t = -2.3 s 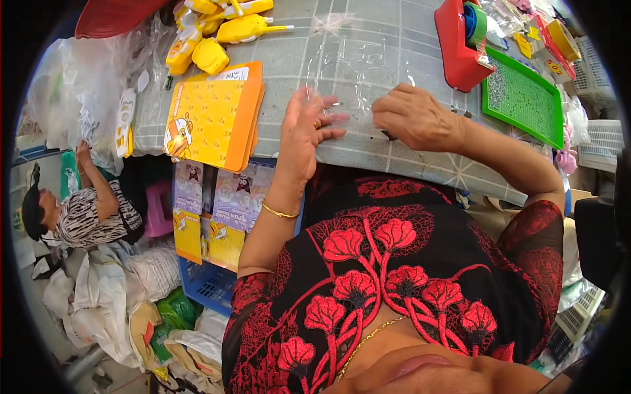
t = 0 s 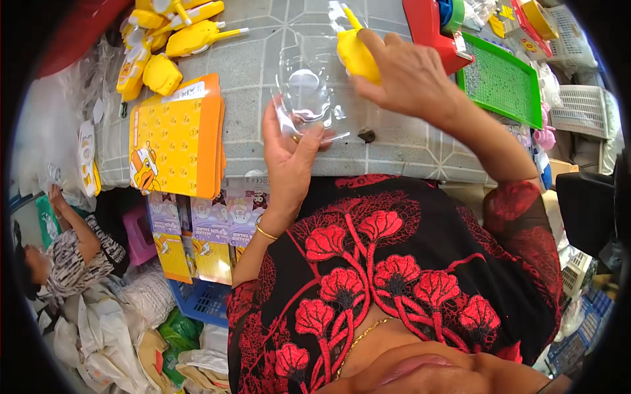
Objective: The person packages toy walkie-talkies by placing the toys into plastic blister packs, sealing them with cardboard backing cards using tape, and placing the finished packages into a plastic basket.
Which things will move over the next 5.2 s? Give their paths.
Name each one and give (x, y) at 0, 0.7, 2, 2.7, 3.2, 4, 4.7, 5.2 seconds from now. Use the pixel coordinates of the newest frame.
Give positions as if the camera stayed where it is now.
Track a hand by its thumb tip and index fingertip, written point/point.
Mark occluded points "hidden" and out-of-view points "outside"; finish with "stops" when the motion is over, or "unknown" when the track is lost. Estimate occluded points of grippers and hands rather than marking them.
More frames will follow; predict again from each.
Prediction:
clear plastic blister pack: (330, 87) (347, 81) (318, 63) (328, 65) (317, 90) (296, 86) (303, 79) (281, 110)
yellow toy walkie-talkie: (359, 55) (367, 96) (349, 47) (353, 69) (340, 107) (304, 107) (314, 100) (331, 101)
yellow toy walkie-talkie: hidden outside (303, 53) (305, 71) (298, 83) (285, 70) (291, 62) (279, 87)
yellow duck-print backing card: (175, 138) (175, 138) (175, 138) (175, 138) (175, 138) (175, 138) (175, 138) (161, 153)
left hand: (314, 129)/(278, 98) (324, 142)/(285, 104) (321, 102)/(289, 71) (314, 102)/(288, 73) (284, 100)/(276, 78) (259, 92)/(256, 71) (264, 81)/(259, 66) (266, 103)/(252, 93)
right hand: (358, 70)/(369, 35) outside (309, 84)/(323, 53) (333, 60)/(297, 31) (340, 73)/(332, 35) (357, 79)/(353, 53) (241, 19)/(240, 9) (198, 97)/(189, 85)

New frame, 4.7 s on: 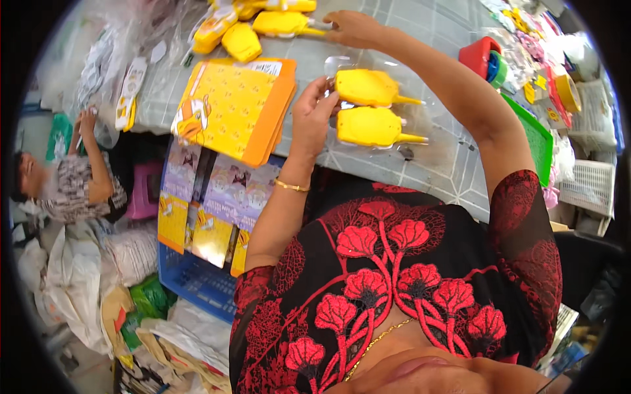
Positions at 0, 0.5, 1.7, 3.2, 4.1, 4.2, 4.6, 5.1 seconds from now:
clear plastic blister pack: (375, 106) (357, 126) (357, 126) hidden (357, 119) stops
yellow toy walkie-talkie: (369, 127) (383, 134) (383, 134) hidden (322, 123) (321, 123) (317, 124) (315, 117)
yellow toy walkie-talkie: (366, 88) (356, 106) (356, 106) hidden (330, 82) (331, 81) (330, 82) (351, 93)
yellow duck-print backing card: (235, 108) (217, 121) (198, 160) (458, 129) (449, 171) (449, 169) (445, 170) (441, 169)
left hand: (334, 95)/(333, 79) (334, 115)/(325, 101) (219, 148)/(225, 156) (341, 160)/(348, 127) (397, 97)/(398, 80) (397, 97)/(397, 82) (391, 95)/(394, 85) (364, 176)/(374, 161)
right hand: (327, 30)/(327, 20) (268, 84)/(262, 69) (275, 126)/(286, 124) (510, 162)/(500, 153) (493, 203)/(485, 200) (490, 202)/(483, 199) (488, 201)/(481, 198) (491, 197)/(485, 195)

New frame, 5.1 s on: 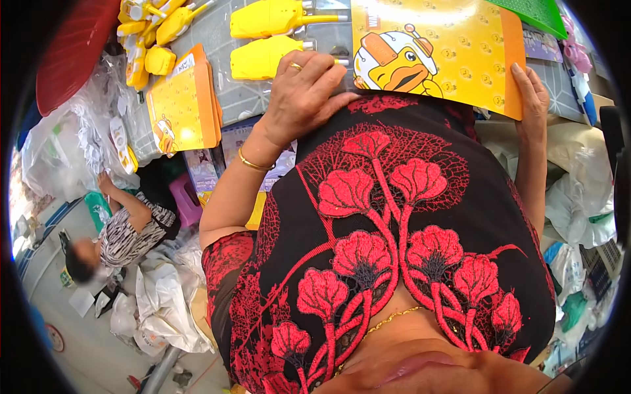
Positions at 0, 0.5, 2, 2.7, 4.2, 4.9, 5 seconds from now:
clear plastic blister pack: (282, 37) (284, 37) (273, 38) (265, 44) hidden hidden hidden
yellow duck-print backing card: (438, 47) (453, 55) (415, 31) (364, 26) (357, 29) stops
left hand: (346, 90)/(344, 69) (350, 86)/(359, 78) (263, 45)/(217, 23) (261, 38)/(234, 20) (258, 22)/(263, 25) stops
right hand: (516, 67)/(509, 66) (530, 74)/(523, 73) (493, 47)/(487, 52) (448, 25)/(438, 25) (444, 24)/(449, 36) (444, 20)/(443, 27) (442, 20)/(441, 27)

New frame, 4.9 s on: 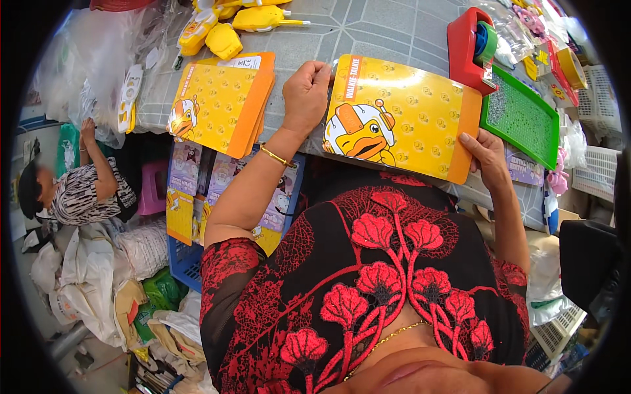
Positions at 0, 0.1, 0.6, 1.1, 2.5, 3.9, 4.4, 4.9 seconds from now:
yellow duck-print backing card: (401, 116) (403, 116) (400, 116) (399, 117) (398, 117) (381, 110) (381, 107) (386, 113)
left hand: (329, 68)/(330, 71) (330, 68)/(330, 71) (332, 69)/(330, 71) (326, 69)/(328, 71) (334, 67)/(338, 70) (326, 85)/(332, 70) (326, 93)/(329, 84) (333, 101)/(335, 98)
right hand: (464, 135)/(460, 138) (463, 135)/(458, 138) (460, 134)/(455, 135) (463, 130)/(458, 138) (463, 127)/(471, 147) (419, 124)/(416, 94) stops

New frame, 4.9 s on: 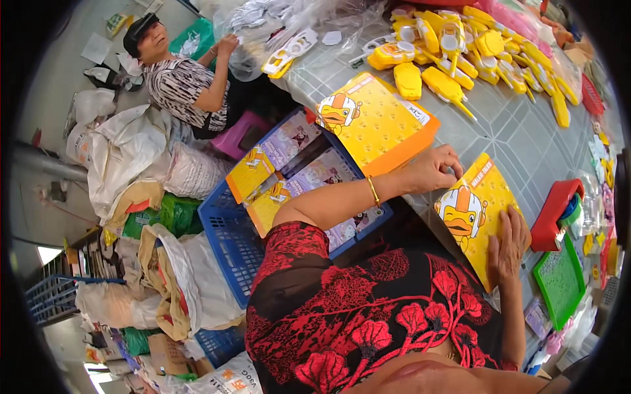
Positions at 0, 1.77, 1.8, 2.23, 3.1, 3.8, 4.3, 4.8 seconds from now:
yellow duck-print backing card: (480, 217) (470, 224) (469, 225) (470, 224) (467, 223) (465, 219) (466, 218) (470, 211)
left hand: (454, 184)/(456, 183) (423, 241)/(432, 243) (423, 242)/(432, 242) (417, 241)/(430, 240) (426, 225)/(427, 197) (443, 194)/(435, 160) (428, 164)/(434, 154) (444, 182)/(436, 149)
right hand: (496, 239)/(506, 214) (486, 227)/(491, 200) (486, 228)/(493, 201) (487, 227)/(495, 201) (480, 226)/(491, 201) (448, 218)/(454, 187) (515, 228)/(528, 211) (518, 223)/(538, 204)

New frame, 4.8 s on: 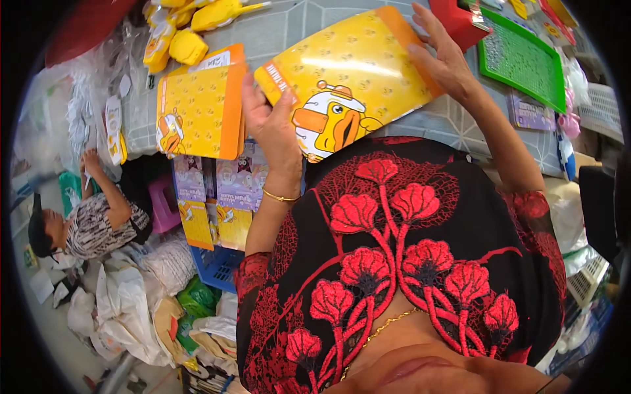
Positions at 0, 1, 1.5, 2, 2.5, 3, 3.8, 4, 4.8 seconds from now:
yellow duck-print backing card: (347, 84) (346, 50) (352, 51) (352, 50) (351, 51) (346, 51) (352, 52) (351, 51) (346, 60)
strip of clear tape: hidden hidden (479, 11) (480, 18) (477, 29) (473, 32) (413, 49) (320, 53) (300, 55)
left hand: (290, 90)/(256, 72) (311, 100)/(289, 77) (315, 102)/(300, 83) (315, 101)/(298, 80) (314, 102)/(298, 81) (309, 104)/(295, 83) (274, 71)/(288, 67) (278, 66)/(296, 62) (289, 63)/(303, 58)
right hand: (416, 45)/(420, 9) (486, 24)/(477, 19) (485, 16)/(496, 32) (487, 22)/(482, 30) (484, 36)/(479, 43) (480, 38)/(476, 45) (420, 48)/(429, 56) (330, 51)/(345, 49) (306, 53)/(320, 52)

